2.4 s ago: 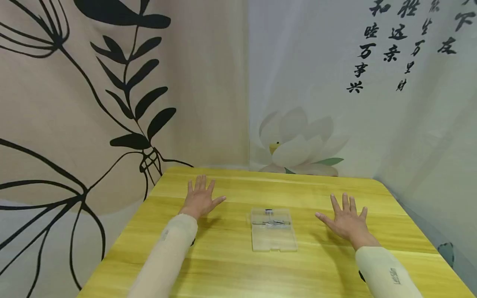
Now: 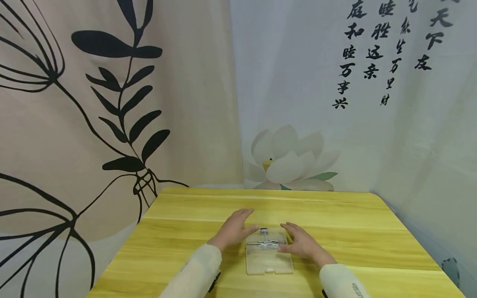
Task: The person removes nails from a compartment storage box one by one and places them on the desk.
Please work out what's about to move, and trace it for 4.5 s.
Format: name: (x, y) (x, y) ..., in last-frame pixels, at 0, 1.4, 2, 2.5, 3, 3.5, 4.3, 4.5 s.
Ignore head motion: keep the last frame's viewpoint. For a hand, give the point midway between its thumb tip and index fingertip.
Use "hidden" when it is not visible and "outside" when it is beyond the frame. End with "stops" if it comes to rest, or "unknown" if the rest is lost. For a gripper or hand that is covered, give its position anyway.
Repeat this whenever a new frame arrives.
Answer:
left hand: (252, 218) (259, 234) (267, 237) (270, 238) (270, 242) stops

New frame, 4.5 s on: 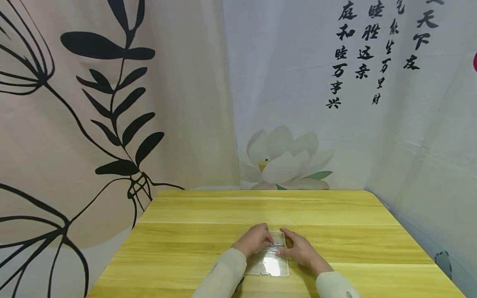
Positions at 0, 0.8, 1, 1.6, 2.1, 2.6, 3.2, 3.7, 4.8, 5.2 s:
left hand: (268, 246) (267, 243) (266, 238) (239, 223) (219, 233) (217, 238) (216, 234) (223, 225) (246, 229) (252, 232)

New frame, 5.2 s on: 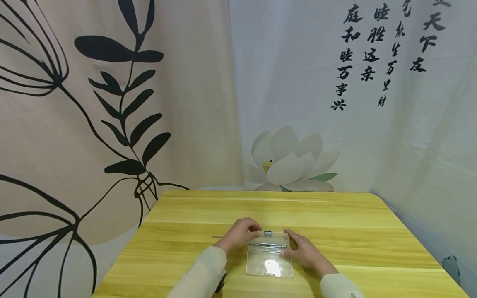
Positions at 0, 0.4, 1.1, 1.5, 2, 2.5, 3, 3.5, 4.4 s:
left hand: (256, 232) (264, 238) (267, 239) (268, 241) (265, 239) (266, 241) (268, 242) (263, 242) (262, 246)

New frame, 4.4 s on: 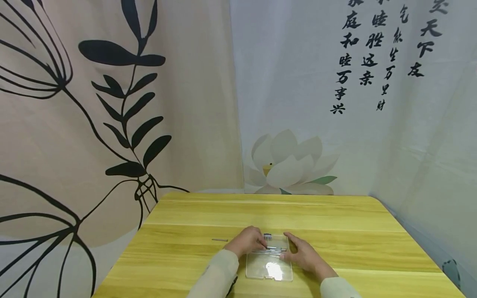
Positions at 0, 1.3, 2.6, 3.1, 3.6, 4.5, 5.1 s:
silver metal nail: hidden hidden (241, 230) (225, 234) (218, 239) (220, 243) (219, 243)
left hand: (262, 249) (262, 248) (232, 229) (216, 234) (214, 239) (213, 241) (217, 232)

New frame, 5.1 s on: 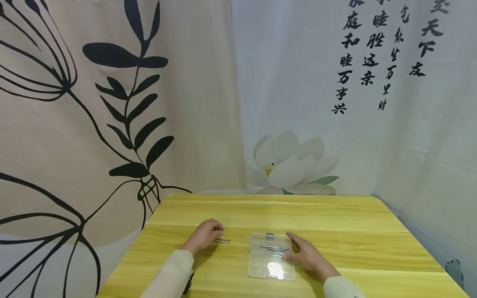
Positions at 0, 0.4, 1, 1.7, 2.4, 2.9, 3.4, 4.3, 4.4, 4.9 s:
left hand: (219, 232) (230, 228) (253, 229) (263, 236) (262, 239) (263, 242) (263, 243) stops

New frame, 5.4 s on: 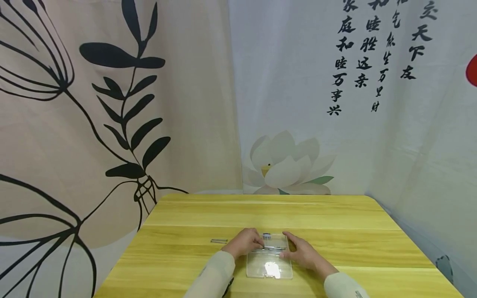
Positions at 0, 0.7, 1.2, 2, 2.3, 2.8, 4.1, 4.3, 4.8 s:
silver metal nail: hidden hidden hidden (268, 248) (266, 242) (245, 231) (218, 246) stops
left hand: (259, 247) (258, 249) (258, 250) (258, 248) (256, 242) (237, 232) (211, 243) (213, 240) (223, 231)

